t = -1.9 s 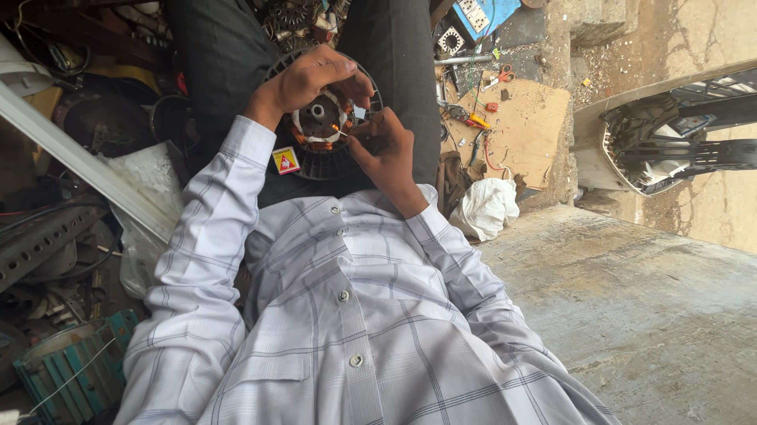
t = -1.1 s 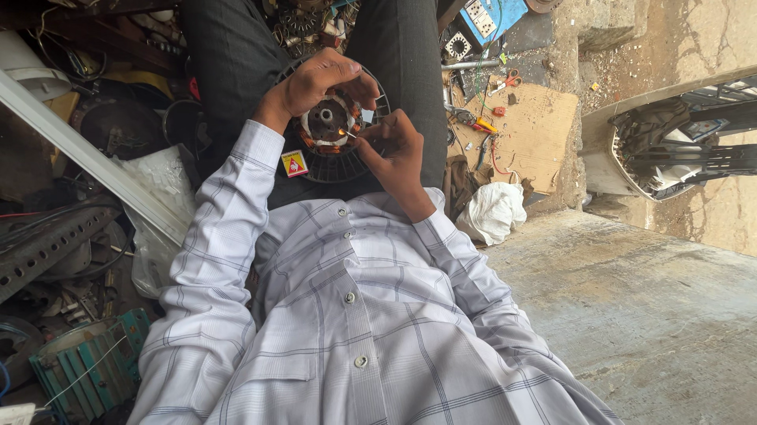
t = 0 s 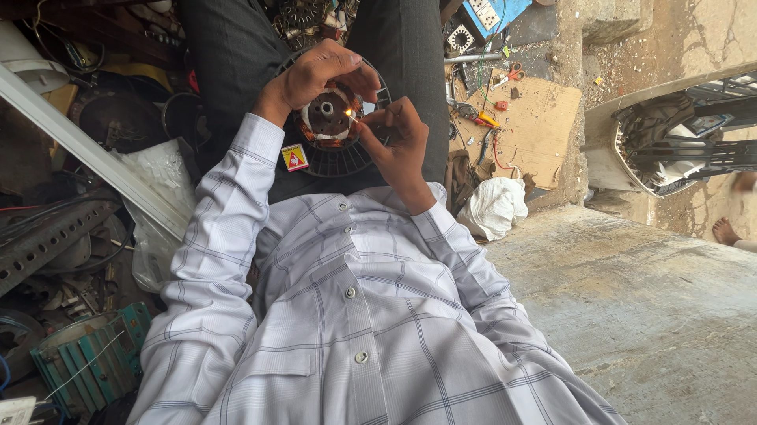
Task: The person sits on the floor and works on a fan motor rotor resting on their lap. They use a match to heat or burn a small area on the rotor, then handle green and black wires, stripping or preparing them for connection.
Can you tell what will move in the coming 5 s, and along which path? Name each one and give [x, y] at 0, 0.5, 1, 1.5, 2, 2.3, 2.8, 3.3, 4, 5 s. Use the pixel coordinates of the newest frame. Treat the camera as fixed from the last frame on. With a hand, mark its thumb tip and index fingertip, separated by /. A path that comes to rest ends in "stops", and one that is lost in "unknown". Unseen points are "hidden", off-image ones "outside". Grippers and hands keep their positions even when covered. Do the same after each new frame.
matchstick: [355, 119] [352, 124] [353, 130] [352, 131] [351, 129] [354, 126] [372, 104] [369, 103] [362, 115] [361, 122]
right hand: [361, 126]/[386, 123] [358, 128]/[384, 129] [358, 134]/[381, 131] [359, 135]/[382, 134] [358, 134]/[384, 134] [361, 131]/[387, 132] [380, 111]/[404, 113] [376, 108]/[403, 111] [369, 118]/[397, 118] [368, 124]/[393, 126]

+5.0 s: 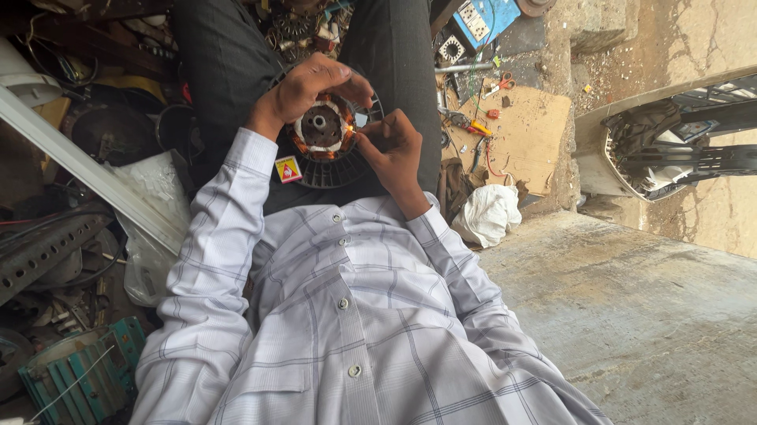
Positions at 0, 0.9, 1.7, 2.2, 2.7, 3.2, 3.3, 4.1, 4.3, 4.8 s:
matchstick: [354, 133] [361, 126] [352, 148] [350, 147] [347, 149] [351, 148] [351, 148] [349, 148] [346, 148] hidden
left hand: [345, 71]/[367, 94] [336, 70]/[361, 87] [316, 69]/[343, 82] [316, 69]/[344, 82] [317, 70]/[345, 83] [317, 71]/[345, 83] [317, 72]/[344, 84] [316, 72]/[343, 85] [307, 62]/[338, 73] [308, 185]/[292, 147]
right hand: [361, 135]/[385, 137] [372, 129]/[399, 131] [356, 150]/[383, 150] [355, 149]/[382, 150] [353, 148]/[381, 149] [356, 148]/[383, 150] [357, 148]/[384, 149] [355, 149]/[384, 150] [355, 148]/[385, 149] [456, 23]/[513, 16]

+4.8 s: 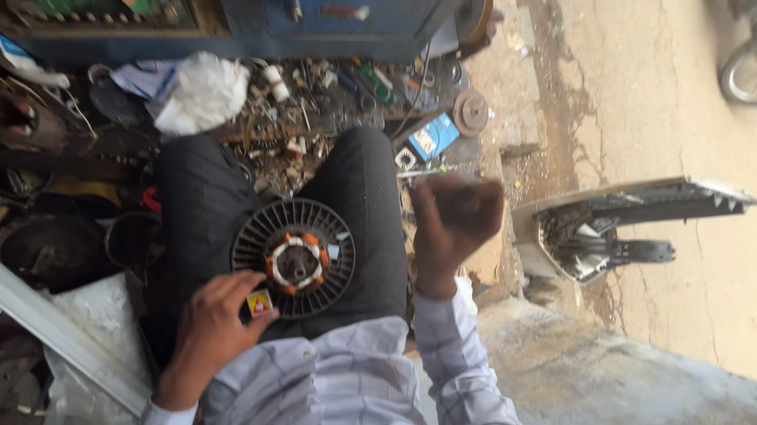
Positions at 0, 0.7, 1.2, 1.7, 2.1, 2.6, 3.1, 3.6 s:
yellow and red matchbox: [259, 303] [200, 226] [294, 94] [298, 93] stops
copper-wound fan motor rotor with shaft: [297, 262] [297, 262] [297, 262] [294, 263] [284, 278] [285, 274] [228, 339] hidden
left hand: [275, 311]/[260, 274] [224, 240]/[193, 219] [314, 104]/[287, 83] [310, 267]/[304, 256] [262, 254]/[273, 236] [287, 285]/[293, 274] [318, 218]/[324, 210] [314, 218]/[310, 211]
right hand: [417, 190]/[462, 189] [443, 54]/[455, 55] [458, 227]/[470, 227] [446, 240]/[454, 243] [444, 245]/[451, 247] [445, 249]/[451, 245] [418, 218]/[421, 213] [409, 199]/[423, 192]

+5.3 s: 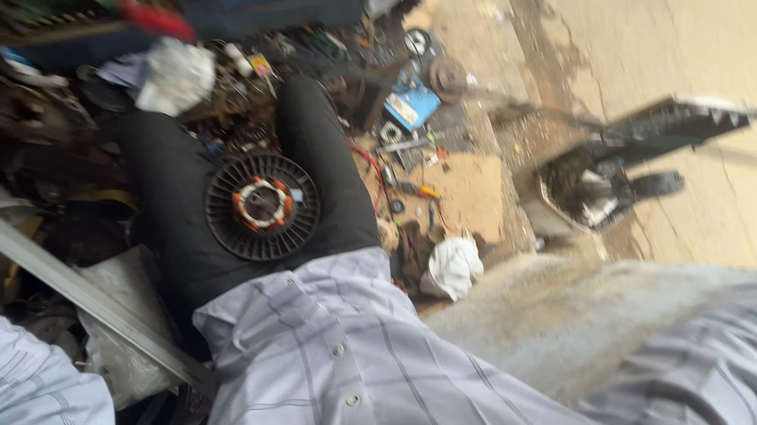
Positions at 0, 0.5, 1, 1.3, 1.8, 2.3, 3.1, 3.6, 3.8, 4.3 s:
green and black wire lead with orange plug: hidden [251, 165] [321, 170] [315, 188] [335, 201] [346, 211] [393, 215] [371, 260] [239, 351] [215, 236]

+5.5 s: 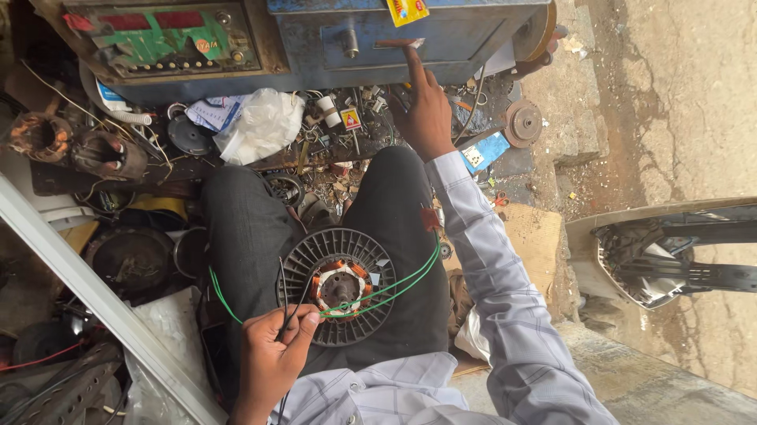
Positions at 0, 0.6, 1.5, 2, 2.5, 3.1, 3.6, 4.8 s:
green and black wire lead with orange plug: [328, 313] [325, 315] [318, 320] [318, 322] [312, 343] [329, 366] [326, 387] [350, 418]
blue metal cabinet door: [399, 42] [399, 42] [499, 110] [451, 108] [401, 60] hidden hidden hidden
left hand: [315, 312]/[315, 313] [312, 315]/[313, 313] [306, 319]/[305, 312] [305, 322]/[304, 316] [302, 343]/[300, 336] [318, 366]/[319, 360] [313, 402]/[296, 401] outside
right hand: [390, 98]/[411, 46] [391, 93]/[409, 41] [542, 141]/[528, 123] [447, 164]/[453, 144] [323, 117]/[341, 59] [393, 348]/[381, 313] [422, 364]/[418, 354] [396, 402]/[396, 383]

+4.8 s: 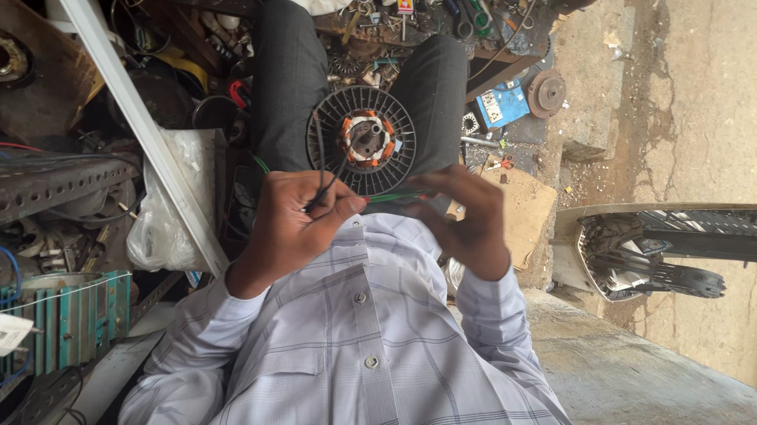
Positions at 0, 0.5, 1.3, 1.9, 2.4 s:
green and black wire lead with orange plug: [371, 199] [369, 200] [378, 221] [385, 222] [384, 217]
left hand: [361, 200]/[327, 220] [357, 199]/[314, 221] [373, 219]/[329, 235] stops
right hand: [411, 205]/[418, 182] [397, 200]/[398, 183] [395, 222]/[394, 210] [402, 213]/[401, 208] [399, 222]/[390, 203]

